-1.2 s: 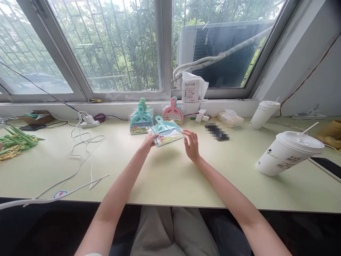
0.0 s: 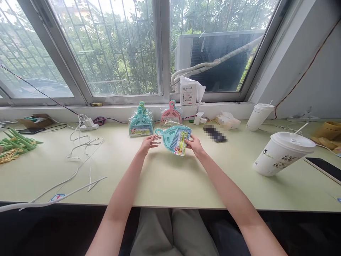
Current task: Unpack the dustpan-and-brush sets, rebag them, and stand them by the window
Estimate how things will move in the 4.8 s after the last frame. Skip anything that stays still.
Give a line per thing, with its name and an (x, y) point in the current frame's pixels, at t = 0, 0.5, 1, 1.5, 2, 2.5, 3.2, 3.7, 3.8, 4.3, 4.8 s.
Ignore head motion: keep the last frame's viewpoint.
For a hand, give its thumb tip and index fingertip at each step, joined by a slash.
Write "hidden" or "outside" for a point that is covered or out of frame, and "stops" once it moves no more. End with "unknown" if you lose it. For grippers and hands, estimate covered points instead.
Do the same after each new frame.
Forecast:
teal dustpan: (175, 139) (170, 146) (179, 137) (171, 142) (173, 151) (177, 157) (167, 152) (170, 153) (174, 153) (187, 153) (187, 153)
teal hand brush with blue bristles: (174, 139) (170, 145) (178, 136) (171, 143) (173, 151) (176, 155) (199, 152) (199, 151) (194, 151) (187, 152) (187, 152)
clear plastic bag: (173, 139) (163, 147) (131, 145) (127, 148) stops
colorful paper label card: (181, 143) (179, 147) (186, 141) (187, 141) (251, 149) stops
left hand: (155, 135)/(158, 135) (157, 138)/(154, 139) (121, 139)/(111, 137) (164, 140)/(165, 141) (168, 141)/(170, 146) (173, 143)/(174, 150) (154, 139)/(155, 142) (159, 145)/(158, 149) (164, 146)/(162, 151) (169, 149)/(173, 148) (167, 148)/(171, 149)
right hand: (183, 139)/(185, 136) (179, 144)/(179, 139) (188, 138)/(189, 136) (189, 138)/(187, 140) (181, 140)/(180, 142) (180, 143)/(181, 149) (200, 140)/(202, 144) (196, 145)/(199, 145) (191, 144)/(194, 144) (181, 149)/(181, 149) (181, 149)/(181, 149)

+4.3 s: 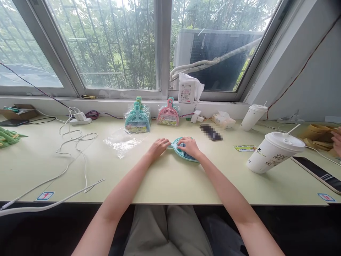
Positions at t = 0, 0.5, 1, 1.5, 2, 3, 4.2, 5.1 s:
teal dustpan: (184, 151) (184, 151) (163, 148) (165, 147) (165, 145) (166, 144) stops
teal hand brush with blue bristles: (184, 149) (184, 149) (162, 146) (165, 145) (165, 143) (166, 142) (165, 139) (165, 139)
colorful paper label card: (245, 148) (245, 148) (245, 148) (245, 148) (245, 148) (238, 144) (191, 130) (164, 147)
left hand: (166, 146)/(170, 145) (164, 145)/(168, 146) (148, 140)/(155, 136) (151, 139)/(156, 139) (148, 131)/(146, 128) (155, 135)/(154, 136) (160, 134)/(162, 135) (163, 143)/(162, 136)
right hand: (178, 146)/(178, 147) (178, 146)/(178, 146) (165, 127)/(160, 125) (169, 124)/(162, 122) (190, 126)/(186, 127) (231, 146)/(231, 144) (190, 134)/(189, 135) (168, 148)/(169, 141)

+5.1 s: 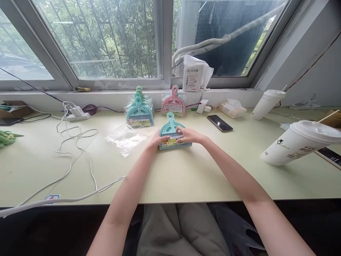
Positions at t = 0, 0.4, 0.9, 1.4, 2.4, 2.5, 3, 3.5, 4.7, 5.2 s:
teal dustpan: (174, 136) (171, 134) (167, 132) (167, 131) (175, 128) (177, 129) (178, 129) (179, 128) (185, 131) (175, 118)
teal hand brush with blue bristles: (173, 132) (171, 131) (167, 129) (167, 129) (174, 126) (176, 126) (177, 127) (177, 126) (184, 128) (174, 115)
colorful paper label card: (173, 142) (172, 141) (167, 136) (167, 136) (179, 135) (181, 135) (183, 136) (183, 135) (188, 134) (176, 119)
left hand: (171, 137)/(168, 129) (168, 136)/(165, 129) (164, 135)/(160, 128) (164, 133)/(160, 128) (172, 131)/(165, 127) (173, 132)/(168, 129) (172, 134)/(171, 130) (173, 135)/(171, 129) (144, 140)/(146, 137) (144, 138)/(142, 128)
right hand: (177, 142)/(176, 134) (187, 118)/(184, 116) (176, 119)/(173, 117) (178, 117)/(173, 113) (180, 135)/(180, 133) (179, 136)/(179, 135) (181, 135)/(182, 134) (182, 135)/(181, 134) (187, 135)/(188, 133) (176, 122)/(178, 121)

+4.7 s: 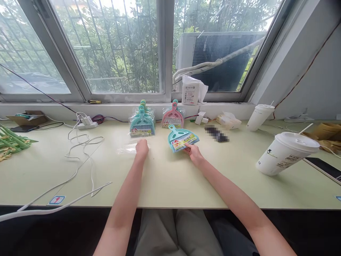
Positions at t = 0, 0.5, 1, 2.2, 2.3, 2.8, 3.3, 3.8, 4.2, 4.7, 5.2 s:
teal dustpan: (182, 139) (174, 127) (175, 131) (179, 124) (182, 121) (183, 126) (182, 146) (178, 149) (181, 141) (182, 140) (185, 135)
teal hand brush with blue bristles: (181, 137) (173, 125) (175, 130) (179, 122) (181, 119) (182, 125) (180, 145) (177, 147) (180, 139) (181, 137) (184, 133)
clear plastic bag: (129, 149) (130, 144) (131, 144) (137, 151) (136, 149) (136, 150) (143, 147) (152, 141) (153, 132) (170, 131) (182, 132)
colorful paper label card: (184, 142) (174, 129) (176, 133) (182, 126) (183, 122) (184, 128) (189, 147) (183, 149) (188, 144) (186, 144) (188, 141)
left hand: (145, 147)/(147, 144) (145, 145)/(144, 136) (144, 147)/(147, 140) (151, 142)/(153, 140) (150, 143)/(152, 140) (150, 142)/(152, 140) (156, 138)/(158, 137) (167, 138)/(171, 135) (162, 134)/(164, 129) (164, 133)/(155, 125) (178, 140)/(182, 139)
right hand: (185, 143)/(185, 142) (175, 131)/(177, 130) (174, 135)/(174, 133) (181, 128)/(183, 126) (182, 125)/(184, 123) (184, 131)/(186, 127) (190, 148)/(188, 146) (183, 150)/(182, 148) (187, 145)/(186, 143) (186, 144)/(186, 143) (189, 143)/(189, 141)

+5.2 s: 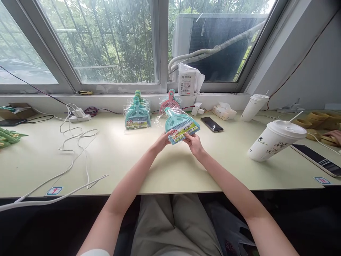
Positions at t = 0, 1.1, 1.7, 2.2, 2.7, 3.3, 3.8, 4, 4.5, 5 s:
teal dustpan: (181, 126) (178, 125) (175, 129) (174, 128) (182, 125) (182, 125) (181, 125) (181, 126) (171, 123) (175, 129)
teal hand brush with blue bristles: (180, 124) (177, 123) (174, 127) (173, 126) (181, 122) (181, 123) (180, 123) (180, 124) (170, 120) (174, 127)
clear plastic bag: (177, 122) (173, 123) (174, 127) (173, 127) (181, 124) (182, 124) (181, 125) (181, 126) (171, 123) (175, 129)
colorful paper label card: (184, 132) (183, 131) (179, 135) (179, 134) (185, 131) (185, 131) (184, 131) (184, 132) (173, 129) (177, 135)
left hand: (174, 130)/(178, 129) (145, 120)/(162, 116) (154, 125)/(171, 123) (155, 121)/(171, 121) (172, 128)/(172, 124) (178, 135)/(175, 128) (179, 135)/(173, 128) (178, 137)/(173, 129) (166, 132)/(166, 129) (169, 138)/(169, 135)
right hand: (184, 133)/(185, 131) (184, 132)/(183, 130) (181, 134)/(180, 133) (181, 135)/(180, 133) (186, 132)/(186, 130) (186, 132)/(186, 130) (184, 135)/(184, 132) (183, 135)/(184, 132) (192, 132)/(187, 126) (190, 132)/(189, 133)

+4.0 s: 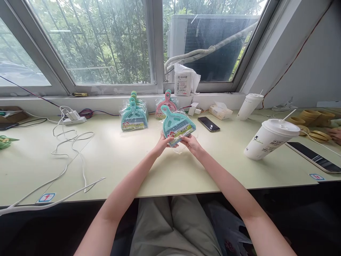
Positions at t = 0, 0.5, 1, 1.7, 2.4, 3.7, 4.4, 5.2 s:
teal dustpan: (177, 127) (168, 123) (172, 130) (174, 134) (172, 127) (168, 109) (166, 107) (166, 106)
teal hand brush with blue bristles: (176, 124) (167, 121) (171, 127) (174, 132) (172, 124) (168, 107) (166, 106) (166, 105)
clear plastic bag: (177, 127) (168, 123) (172, 130) (173, 133) (172, 127) (168, 109) (166, 107) (166, 106)
colorful paper label card: (181, 132) (170, 130) (174, 135) (175, 139) (172, 134) (168, 115) (166, 113) (166, 113)
left hand: (175, 138)/(169, 129) (162, 133)/(162, 129) (166, 138)/(166, 135) (166, 132)/(169, 135) (164, 136)/(161, 131) (160, 114)/(159, 110) (159, 113)/(157, 109) (157, 107)/(155, 105)
right hand: (180, 135)/(181, 132) (189, 132)/(184, 126) (187, 132)/(186, 133) (186, 136)/(185, 129) (181, 136)/(186, 125) (176, 114)/(180, 109) (174, 112)/(177, 109) (176, 107)/(177, 107)

